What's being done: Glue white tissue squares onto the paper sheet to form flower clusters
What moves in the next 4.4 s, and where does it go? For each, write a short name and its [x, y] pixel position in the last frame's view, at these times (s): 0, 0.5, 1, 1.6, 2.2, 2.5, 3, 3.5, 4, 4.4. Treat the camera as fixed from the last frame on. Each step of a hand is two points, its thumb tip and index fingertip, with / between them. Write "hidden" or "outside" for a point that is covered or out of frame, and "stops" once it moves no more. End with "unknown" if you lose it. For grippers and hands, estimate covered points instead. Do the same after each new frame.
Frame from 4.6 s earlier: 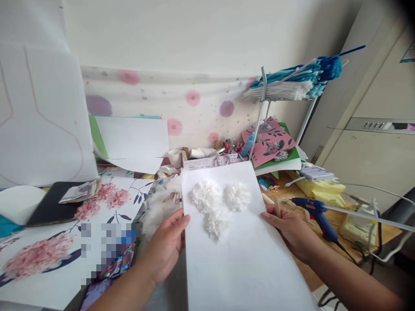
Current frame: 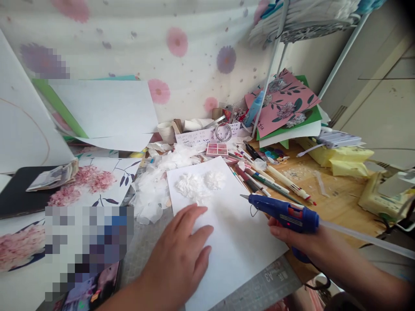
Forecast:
white paper sheet with tissue flowers: [217, 223] [206, 234] stops
blue hot glue gun: [289, 213] [285, 236] [241, 215] [233, 219] [231, 217] [227, 220] [227, 222] [231, 219] [229, 222] [229, 227]
left hand: [202, 244]/[213, 234] [201, 220]/[201, 196] [190, 210]/[195, 210] [193, 217]/[193, 212] [192, 210]/[193, 212] stops
right hand: [271, 227]/[269, 223] [271, 250]/[264, 244] [240, 235]/[244, 233] [236, 233]/[238, 232] [234, 233]/[237, 229] [232, 231]/[237, 231] [235, 233]/[238, 236] [237, 230]/[240, 233] [239, 233]/[238, 236] [238, 237]/[237, 240]

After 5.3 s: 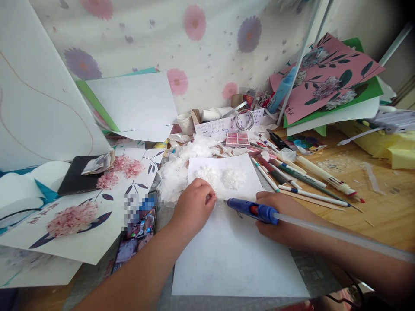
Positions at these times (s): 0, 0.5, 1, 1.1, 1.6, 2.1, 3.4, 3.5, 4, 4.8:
white paper sheet with tissue flowers: [230, 221] [230, 221] [230, 221] [230, 221] [230, 221] [230, 221] [230, 221] [230, 221] [230, 221] [247, 217]
blue hot glue gun: [255, 210] [256, 215] [252, 220] [252, 220] [256, 210] [252, 211] [375, 168] [386, 171] [387, 174] [387, 174]
left hand: [212, 198]/[214, 201] [212, 198]/[214, 201] [212, 198]/[215, 201] [213, 197]/[215, 201] [211, 198]/[215, 201] outside/[265, 304] unknown
right hand: [266, 222]/[269, 225] [271, 227]/[269, 228] [267, 230]/[266, 234] [268, 231]/[267, 234] [273, 223]/[270, 222] [270, 226]/[269, 223] [370, 175]/[374, 177] [387, 181]/[395, 182] [408, 193]/outside [295, 228]/[286, 219]

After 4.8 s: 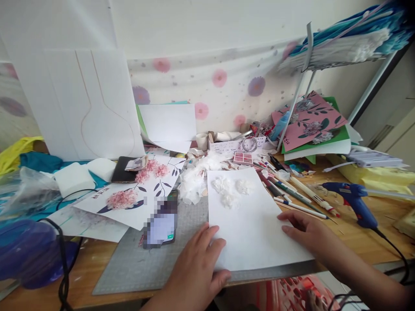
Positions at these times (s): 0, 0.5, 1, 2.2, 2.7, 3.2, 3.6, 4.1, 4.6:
white paper sheet with tissue flowers: [248, 214] [246, 232] [238, 225] stops
pointed wooden craft stick: [295, 210] [295, 210] [295, 210] [309, 204] [322, 193] [321, 192] [265, 200] [255, 214] [275, 234]
white tissue square: hidden hidden hidden [194, 169] [193, 175] [198, 176] [255, 208] [244, 224] [234, 219]
left hand: [221, 272]/[225, 246] [203, 207]/[209, 206] [195, 181]/[196, 181] [190, 175]/[193, 171] [189, 179]/[192, 176] [196, 178]/[196, 175] [248, 205]/[247, 201] [238, 226]/[239, 232] [227, 218]/[230, 222]
right hand: [283, 225]/[278, 221] [282, 267]/[272, 263] [279, 281]/[266, 287] [330, 211]/[332, 215] [317, 201]/[317, 208] [311, 199]/[310, 210] [260, 217]/[256, 218] [257, 222]/[258, 231] [258, 232]/[250, 228]

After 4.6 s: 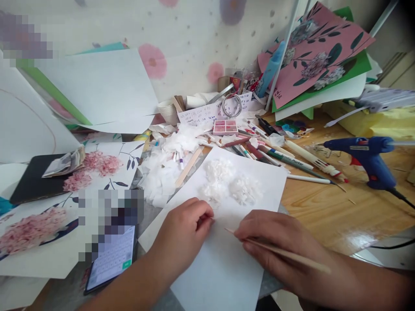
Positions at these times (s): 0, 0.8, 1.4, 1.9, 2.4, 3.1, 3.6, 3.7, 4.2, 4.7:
pointed wooden craft stick: [279, 251] [244, 257] [257, 237] [253, 241] [268, 231] [111, 192] [88, 221] [89, 225] [129, 202] [62, 273]
white tissue square: [217, 221] [216, 216] [215, 210] [213, 212] hidden hidden hidden hidden hidden hidden
left hand: [207, 220]/[212, 225] [210, 227]/[218, 229] [210, 232]/[216, 235] [210, 235]/[212, 236] [213, 238]/[213, 242] [252, 307]/[243, 308] [247, 303]/outside [243, 303]/outside [254, 294]/[248, 305] [262, 299]/[248, 288]
right hand: [251, 245]/[239, 243] [233, 239]/[222, 232] [244, 231]/[224, 219] [240, 234]/[220, 228] [251, 227]/[235, 222] [119, 199]/[122, 193] [110, 216]/[106, 216] [113, 215]/[106, 220] [141, 199]/[136, 208] [98, 253]/[91, 251]

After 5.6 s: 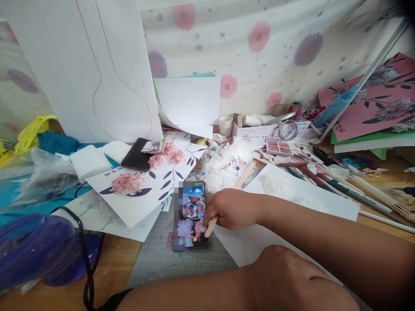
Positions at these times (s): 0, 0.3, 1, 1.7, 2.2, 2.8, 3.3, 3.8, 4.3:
pointed wooden craft stick: [211, 225] [212, 224] [212, 223] [386, 213] [386, 238] [385, 272] [349, 246] [357, 239] outside
white tissue square: hidden hidden hidden hidden [234, 183] [317, 244] [315, 256] [294, 247] [297, 244]
left hand: outside outside outside [235, 189]/[242, 189] [227, 198]/[229, 195] [315, 250]/[312, 247] [321, 255]/[306, 231] [294, 257]/[299, 245] [281, 240]/[288, 248]
right hand: [216, 220]/[201, 230] [216, 218]/[202, 228] [218, 218]/[202, 228] [364, 197]/[336, 192] unknown

